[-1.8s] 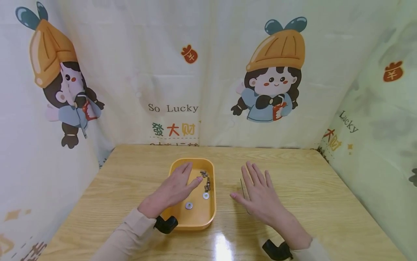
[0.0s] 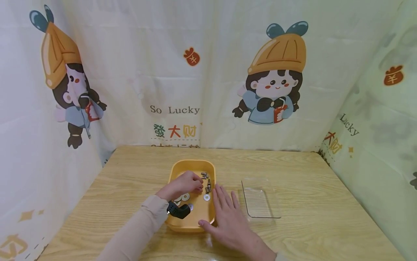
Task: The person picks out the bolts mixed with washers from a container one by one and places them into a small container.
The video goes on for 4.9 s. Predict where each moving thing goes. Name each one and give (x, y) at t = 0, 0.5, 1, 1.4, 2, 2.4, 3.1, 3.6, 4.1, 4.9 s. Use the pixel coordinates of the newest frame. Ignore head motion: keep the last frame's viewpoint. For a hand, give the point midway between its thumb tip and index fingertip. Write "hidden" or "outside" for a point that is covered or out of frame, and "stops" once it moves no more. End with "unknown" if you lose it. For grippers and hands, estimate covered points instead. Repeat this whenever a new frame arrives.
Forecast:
large silver bolt: (207, 190) (207, 190) (207, 190) (207, 190) (210, 189) (211, 190) (211, 190) (210, 190) (210, 187) (212, 182)
left hand: (202, 186) (204, 188) (207, 188) (208, 187) (208, 189) (210, 189) (212, 188) (211, 188) (211, 184) (213, 179)

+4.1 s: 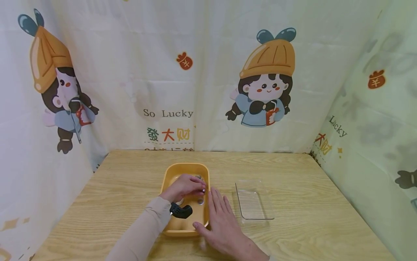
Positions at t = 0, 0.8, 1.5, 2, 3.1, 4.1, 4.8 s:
large silver bolt: (204, 190) (206, 185) (215, 184) (227, 185) (250, 190) (255, 206) (255, 206)
left hand: (205, 187) (207, 181) (217, 181) (229, 182) (254, 187) (253, 192) (245, 186)
right hand: (201, 209) (223, 201) (248, 199) (261, 198) (261, 200) (261, 201) (259, 198)

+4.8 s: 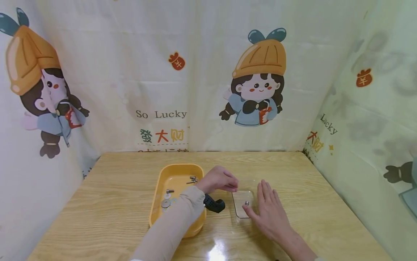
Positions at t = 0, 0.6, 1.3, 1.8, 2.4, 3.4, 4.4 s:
left hand: (239, 186) (224, 179) (200, 179) (193, 182) (193, 187) (197, 188) (198, 191)

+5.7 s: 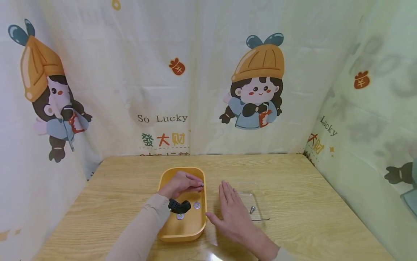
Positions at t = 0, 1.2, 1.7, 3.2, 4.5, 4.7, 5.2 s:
large silver bolt: (202, 186) (223, 182) (236, 185) (251, 205) stops
left hand: (201, 185) (224, 182) (236, 184) (247, 189) (218, 178) (213, 177) (195, 178)
right hand: (214, 201) (249, 199) (252, 200) (252, 202) unknown

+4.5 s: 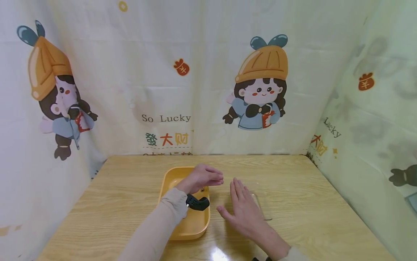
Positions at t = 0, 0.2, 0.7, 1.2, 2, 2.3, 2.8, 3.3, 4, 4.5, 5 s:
large silver bolt: (176, 194) (176, 194) (176, 194) (176, 194) (176, 194) (186, 196) (189, 197) (198, 199) (203, 195) stops
left hand: (222, 177) (216, 177) (199, 178) (183, 183) (176, 187) (180, 187) (185, 194) (194, 195) (203, 196) stops

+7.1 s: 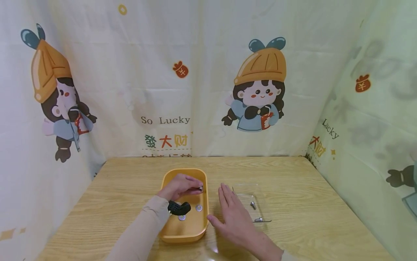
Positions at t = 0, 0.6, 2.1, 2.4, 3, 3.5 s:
large silver bolt: (199, 188) (211, 186) (242, 194) (249, 201) stops
left hand: (201, 186) (213, 184) (246, 192) (245, 192) (240, 188) (228, 184)
right hand: (214, 203) (235, 197) unknown

